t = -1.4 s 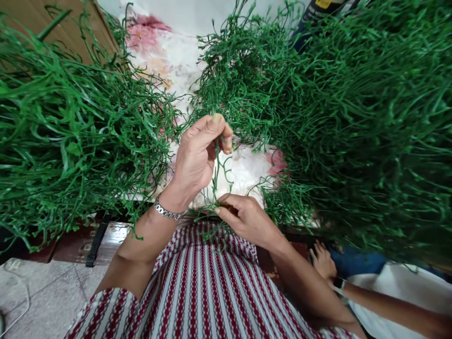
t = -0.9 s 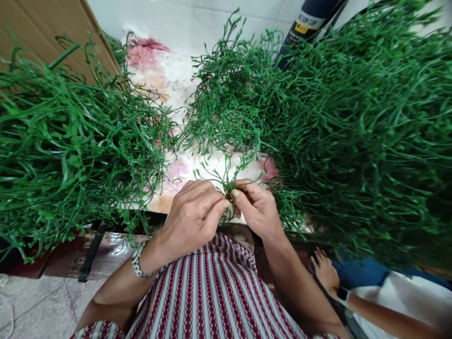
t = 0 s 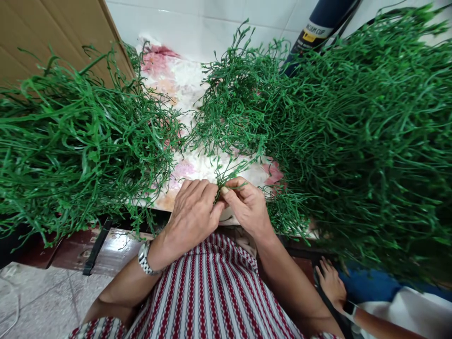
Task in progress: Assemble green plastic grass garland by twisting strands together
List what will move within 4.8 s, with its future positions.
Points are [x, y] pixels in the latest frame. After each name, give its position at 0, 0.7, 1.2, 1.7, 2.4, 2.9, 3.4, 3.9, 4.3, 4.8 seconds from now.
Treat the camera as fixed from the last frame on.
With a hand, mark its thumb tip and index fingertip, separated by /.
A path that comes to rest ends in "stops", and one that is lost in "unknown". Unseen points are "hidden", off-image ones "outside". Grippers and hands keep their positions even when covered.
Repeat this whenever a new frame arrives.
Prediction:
green plastic grass sprig: [221, 184] [200, 196] [215, 212] [221, 182] [201, 188] [209, 209] [220, 207] [231, 209] [246, 209] [251, 212]
left hand: [220, 201]/[218, 199] [200, 192]/[194, 196] [201, 211]/[204, 219] [205, 177]/[217, 175] [210, 174]/[204, 161] [210, 206]/[215, 197] [214, 205]/[222, 199] [235, 213]/[235, 205] [244, 206]/[247, 200] [255, 210]/[256, 209]
right hand: [223, 189]/[224, 191] [235, 190]/[227, 185] [245, 189]/[237, 178] [244, 206]/[237, 189] [207, 234]/[194, 213] [256, 191]/[251, 179] [238, 206]/[234, 195] [242, 206]/[238, 203] [254, 207]/[254, 191] [261, 210]/[260, 204]

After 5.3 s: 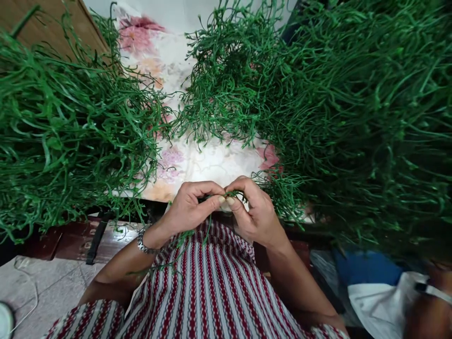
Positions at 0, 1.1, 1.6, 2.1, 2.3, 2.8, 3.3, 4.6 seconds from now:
green plastic grass sprig: [215, 202] [189, 247] [149, 250] [201, 191] [204, 190] [205, 190] [208, 196] [190, 183]
small bunch of green plastic grass bits: hidden hidden hidden [244, 183] [232, 186] [230, 189] [228, 192] [238, 177]
left hand: [224, 198]/[225, 202] [204, 242]/[190, 254] [184, 228]/[189, 247] [206, 185]/[215, 166] [207, 187]/[214, 167] [203, 186]/[206, 189] [210, 193]/[210, 197] [204, 163]/[204, 172]
right hand: [229, 198]/[227, 193] [214, 251]/[227, 253] [264, 207]/[251, 217] [229, 185]/[224, 180] [214, 187]/[215, 176] [214, 188]/[215, 184] [213, 194]/[214, 193] [230, 176]/[230, 179]

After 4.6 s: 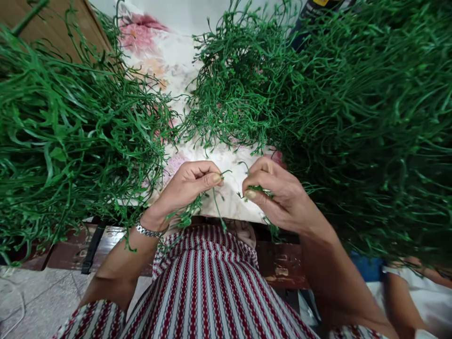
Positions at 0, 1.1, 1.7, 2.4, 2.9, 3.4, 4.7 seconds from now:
green plastic grass sprig: [205, 196] [208, 186] [208, 178] [210, 184] [214, 183] [213, 185] [213, 191]
small bunch of green plastic grass bits: [257, 190] [227, 175] [229, 166] [234, 178] [235, 183] [239, 186] [235, 188]
left hand: [220, 174]/[218, 183] [220, 165]/[215, 168] [213, 140]/[210, 150] [216, 162]/[215, 166] [217, 186]/[213, 183] [213, 185]/[211, 188] [214, 190]/[207, 198]
right hand: [249, 190]/[247, 192] [214, 175]/[215, 178] [220, 165]/[217, 169] [218, 177]/[219, 178] [220, 180]/[221, 184] [220, 189]/[219, 171] [224, 187]/[220, 187]

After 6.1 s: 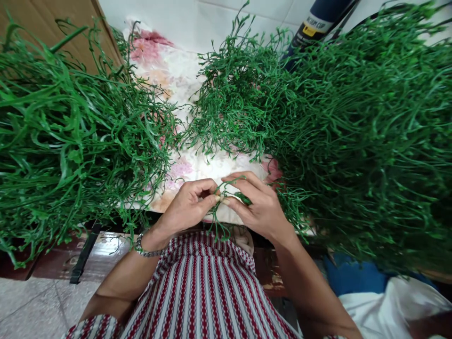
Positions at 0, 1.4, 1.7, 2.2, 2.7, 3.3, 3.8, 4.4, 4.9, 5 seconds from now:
green plastic grass sprig: [218, 202] [220, 214] [215, 238] [209, 189] [208, 187] [212, 189] [214, 193] [208, 195] stops
small bunch of green plastic grass bits: [242, 198] [239, 216] [240, 225] [249, 183] [230, 195] [232, 196] [232, 196] [228, 199] stops
left hand: [218, 197]/[214, 201] [220, 217]/[207, 221] [220, 240]/[211, 246] [222, 178]/[214, 181] [218, 181]/[210, 186] [214, 190]/[209, 193] [219, 195]/[210, 198] [216, 198]/[202, 202] [210, 195]/[207, 200] [207, 194]/[207, 197]
right hand: [228, 201]/[226, 187] [230, 212]/[235, 222] [234, 235]/[236, 242] [236, 181]/[228, 182] [213, 196]/[214, 194] [216, 195]/[217, 193] [219, 195]/[220, 193] [217, 197]/[215, 195] [218, 196]/[216, 196] [221, 195]/[216, 196]

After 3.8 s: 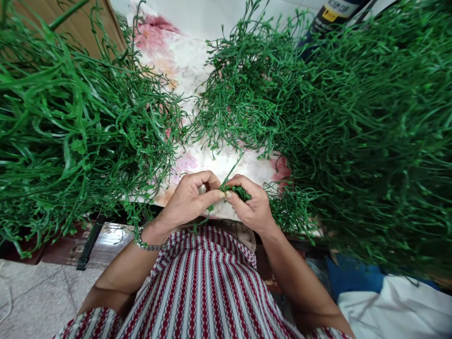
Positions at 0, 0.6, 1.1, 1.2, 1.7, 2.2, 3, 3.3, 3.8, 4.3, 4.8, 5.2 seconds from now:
green plastic grass sprig: [221, 190] [214, 192] [215, 188] [216, 189] [214, 189] [213, 188] [218, 184] [221, 185] [224, 193] [222, 204] [219, 212] [218, 212]
small bunch of green plastic grass bits: [239, 193] [236, 196] [237, 195] [234, 197] [230, 198] [233, 192] [233, 190] [229, 192] [234, 199] [234, 207] [243, 210] [244, 209]
left hand: [226, 192]/[217, 195] [223, 195]/[208, 199] [216, 191]/[213, 197] [213, 191]/[214, 194] [211, 194]/[209, 199] [213, 189]/[205, 194] [224, 185]/[214, 193] [223, 186]/[214, 197] [229, 195]/[212, 204] [227, 201]/[206, 208] [228, 213]/[216, 227] [225, 214]/[216, 229]
right hand: [226, 192]/[226, 190] [223, 194]/[221, 191] [225, 193]/[223, 192] [227, 192]/[223, 193] [226, 193]/[220, 190] [220, 192]/[220, 191] [227, 189]/[221, 185] [227, 192]/[220, 184] [233, 195]/[227, 195] [224, 206]/[230, 210] [231, 222]/[232, 223] [238, 217]/[236, 225]

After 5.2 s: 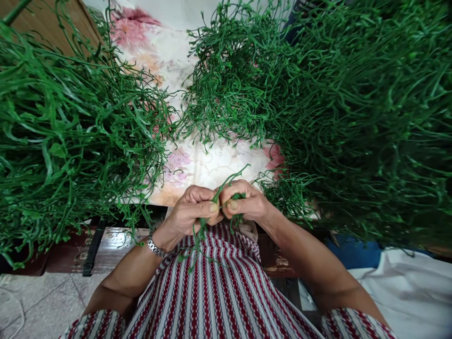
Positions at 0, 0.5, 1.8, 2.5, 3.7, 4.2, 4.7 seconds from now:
green plastic grass sprig: [211, 203] [205, 180] [191, 193] [199, 193] hidden hidden hidden
small bunch of green plastic grass bits: [237, 199] [242, 180] [251, 216] hidden hidden hidden hidden
left hand: [218, 205]/[211, 220] [214, 174]/[216, 181] [194, 163]/[190, 182] [208, 174]/[204, 189] unknown
right hand: [231, 207]/[231, 216] [228, 177]/[224, 182] [235, 223]/[226, 225] [287, 185]/[306, 159] [215, 200]/[210, 197] [236, 196]/[230, 192] [267, 173]/[261, 171]

